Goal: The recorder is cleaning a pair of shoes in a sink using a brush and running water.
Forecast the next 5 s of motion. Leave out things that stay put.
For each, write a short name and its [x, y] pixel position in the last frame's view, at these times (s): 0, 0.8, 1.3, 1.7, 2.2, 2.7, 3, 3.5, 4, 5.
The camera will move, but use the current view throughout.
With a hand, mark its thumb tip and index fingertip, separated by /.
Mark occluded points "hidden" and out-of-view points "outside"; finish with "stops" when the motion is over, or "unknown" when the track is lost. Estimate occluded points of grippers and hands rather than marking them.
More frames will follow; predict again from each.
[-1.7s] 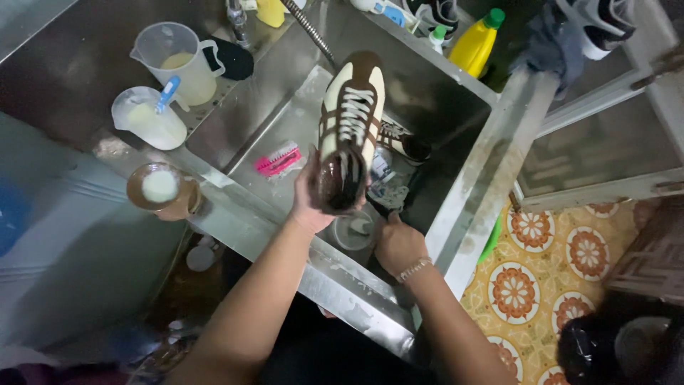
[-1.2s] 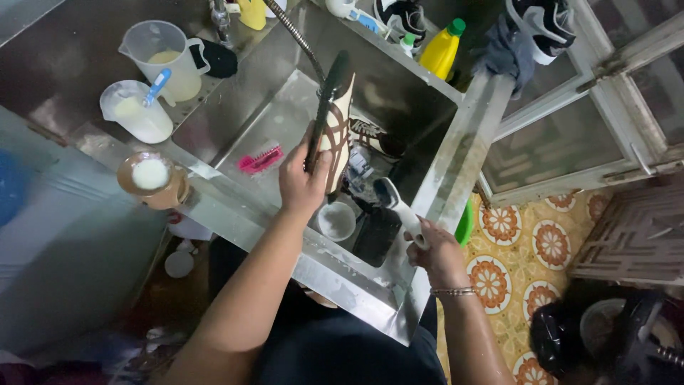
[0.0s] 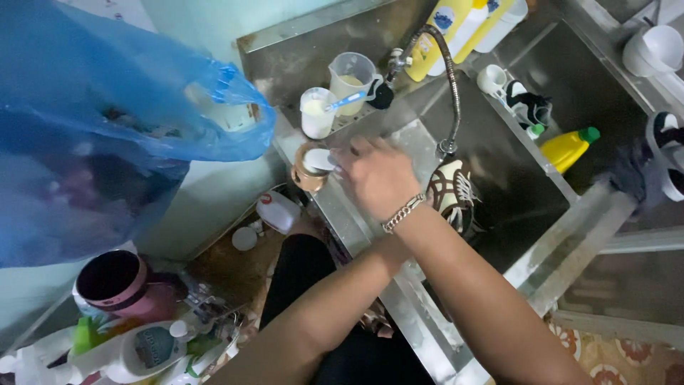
cream and brown sneaker: [452, 197] [464, 179] [436, 234] [456, 235] [484, 303] [486, 297] stops
white-handled scrub brush with dark bristles: [325, 161] [324, 101] [345, 99] [510, 242] [492, 352] [511, 338] [503, 332] [484, 333] [496, 334] [495, 332]
left hand: [418, 208]/[436, 222] [445, 194]/[457, 204] [435, 210]/[446, 222] [431, 232]/[437, 243] [475, 295]/[471, 299] [475, 290]/[470, 300] stops
right hand: [347, 175]/[337, 155] [337, 105]/[341, 104] [359, 95]/[365, 96] [525, 261]/[519, 237] [488, 359]/[490, 346] [507, 337]/[516, 332] [504, 336]/[512, 335] [477, 344]/[485, 342] [501, 334]/[508, 332] [503, 331]/[509, 331]

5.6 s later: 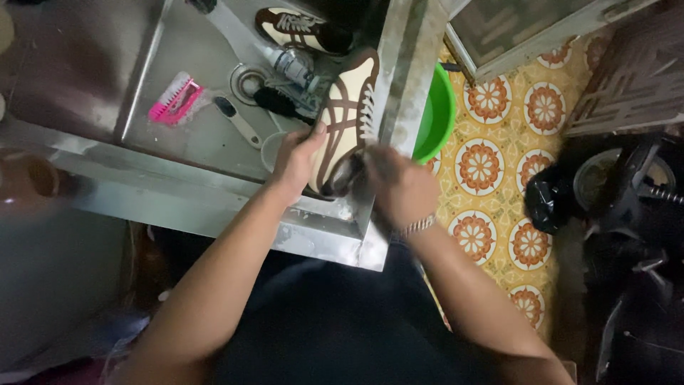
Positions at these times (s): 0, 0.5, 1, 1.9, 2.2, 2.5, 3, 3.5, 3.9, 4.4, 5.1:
white-handled scrub brush with dark bristles: [358, 163] [348, 179] [368, 158] [371, 156] [369, 160] [368, 158] [348, 176] [345, 177] [351, 173] [346, 183] [357, 166]
right hand: [367, 160]/[373, 150] [344, 193]/[349, 183] [369, 156]/[377, 149] [367, 157]/[377, 150] [362, 165]/[370, 155] [365, 158]/[373, 146] [354, 184]/[357, 168] [345, 188]/[352, 176] [356, 179]/[364, 165] [344, 194]/[346, 180] [363, 165]/[372, 155]

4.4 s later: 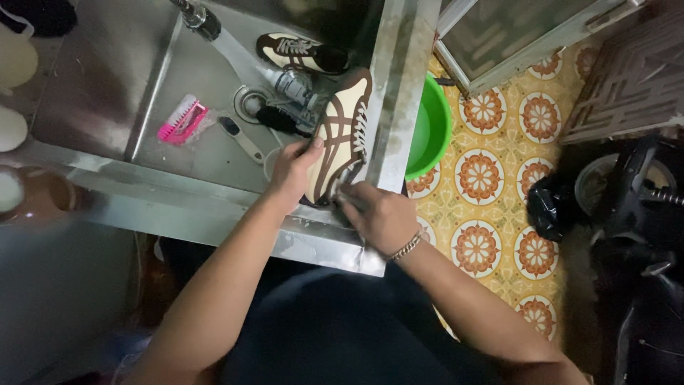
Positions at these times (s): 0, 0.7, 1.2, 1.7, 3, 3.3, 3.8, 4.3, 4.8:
cream and brown sneaker: [340, 135] [341, 137] [340, 135] [340, 136] [347, 134] [337, 126] [345, 128] [338, 125] [326, 114]
white-handled scrub brush with dark bristles: [344, 192] [354, 177] [344, 187] [350, 184] [346, 183] [337, 181] [336, 176] [330, 172] [327, 174]
left hand: [318, 139]/[329, 150] [322, 140]/[333, 153] [320, 139]/[332, 148] [322, 138]/[333, 149] [316, 138]/[334, 140] [305, 132]/[327, 132] [312, 136]/[333, 145] [297, 129]/[326, 134] [290, 123]/[321, 133]
right hand: [342, 203]/[344, 190] [360, 175]/[368, 166] [343, 197]/[350, 187] [346, 186]/[356, 177] [347, 188]/[348, 198] [342, 191]/[338, 197] [348, 166]/[348, 181] [343, 176]/[339, 181] [328, 189]/[324, 191]

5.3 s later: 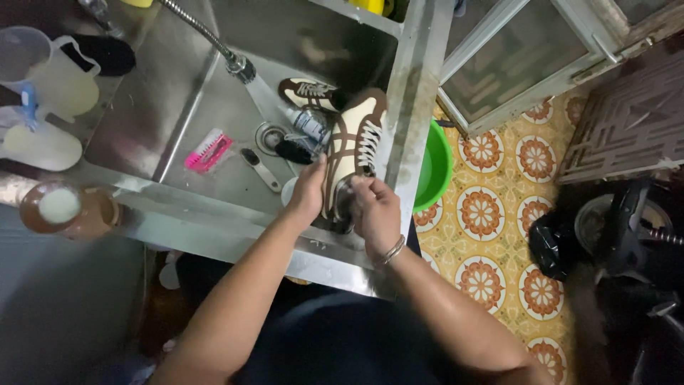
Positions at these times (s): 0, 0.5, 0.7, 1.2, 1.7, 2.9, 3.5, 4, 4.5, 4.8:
cream and brown sneaker: [354, 155] [336, 141] [339, 143] [350, 147] [332, 137] [337, 132] [339, 135] [312, 121] [330, 130] [326, 129]
white-handled scrub brush with dark bristles: [347, 191] [333, 192] [329, 194] [341, 186] [328, 184] [327, 174] [330, 177] [313, 180] stops
left hand: [320, 154]/[341, 162] [302, 146]/[328, 151] [308, 152]/[331, 154] [312, 155]/[330, 159] [290, 141]/[321, 145] [295, 146]/[318, 146] [293, 147]/[321, 152] [284, 134]/[311, 135] [293, 141]/[321, 147] [290, 137]/[318, 144]
right hand: [357, 180]/[354, 190] [343, 200]/[338, 200] [338, 206]/[336, 210] [346, 179]/[342, 188] [336, 194]/[334, 199] [330, 181]/[329, 185] [337, 177]/[337, 183] [322, 195]/[320, 191] [324, 191]/[325, 183] [323, 190]/[322, 185]

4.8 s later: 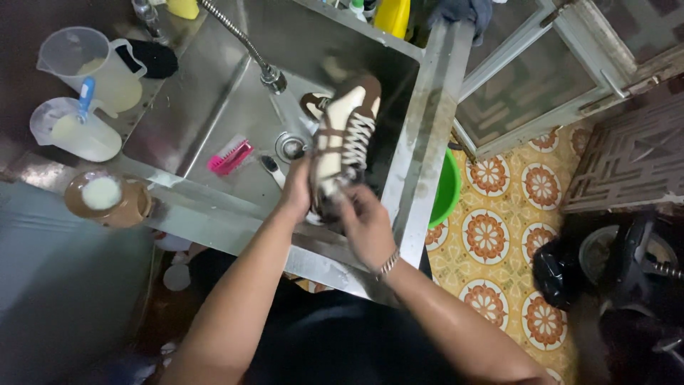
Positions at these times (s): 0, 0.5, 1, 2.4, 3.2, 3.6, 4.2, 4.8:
cream and brown sneaker: [344, 142] [354, 151] [332, 140] [343, 146] [346, 149] [327, 140] [333, 142] [333, 138]
white-handled scrub brush with dark bristles: [333, 191] [344, 190] [328, 195] [328, 197] [335, 189] [321, 200] stops
left hand: [309, 147]/[335, 156] [310, 155]/[333, 163] [296, 147]/[325, 153] [317, 160]/[331, 156] [305, 155]/[325, 157] [295, 149]/[317, 153] [300, 153]/[321, 153] [301, 152]/[325, 156]
right hand: [339, 200]/[338, 195] [348, 189]/[345, 192] [334, 211]/[334, 210] [334, 210]/[332, 210] [340, 191]/[339, 198] [328, 217]/[327, 217] [329, 215]/[327, 212] [329, 216]/[326, 210]

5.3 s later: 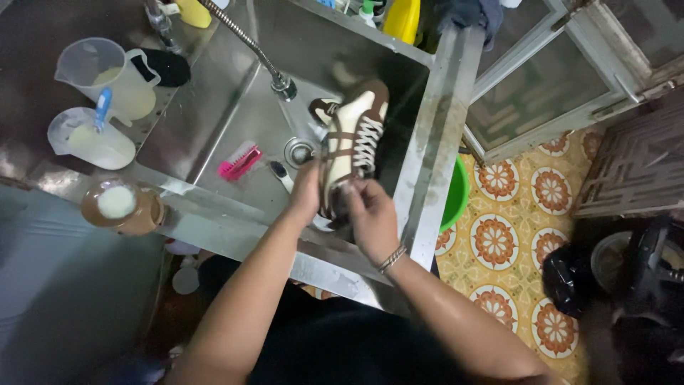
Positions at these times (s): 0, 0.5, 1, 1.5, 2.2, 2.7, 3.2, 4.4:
cream and brown sneaker: [354, 148] [341, 141] [341, 143] [331, 138] [337, 106] [325, 147] [319, 129] [313, 137]
white-handled scrub brush with dark bristles: [345, 187] [342, 178] [358, 167] [339, 189] [336, 211] hidden hidden hidden
flexible metal faucet sprayer: [283, 86] [283, 86] [283, 86] [283, 86] [283, 86] [283, 86] [285, 81] [291, 70]
left hand: [319, 152]/[343, 160] [298, 153]/[321, 151] [313, 147]/[334, 159] [301, 141]/[321, 152] [320, 146]/[311, 111] [306, 141]/[324, 151] [299, 90]/[286, 74] [302, 81]/[286, 64]
right hand: [347, 190]/[346, 191] [345, 181]/[344, 184] [360, 176]/[364, 162] [347, 205]/[353, 196] [335, 219]/[334, 211] [341, 120]/[323, 131] [323, 112]/[320, 116] [319, 124]/[322, 125]

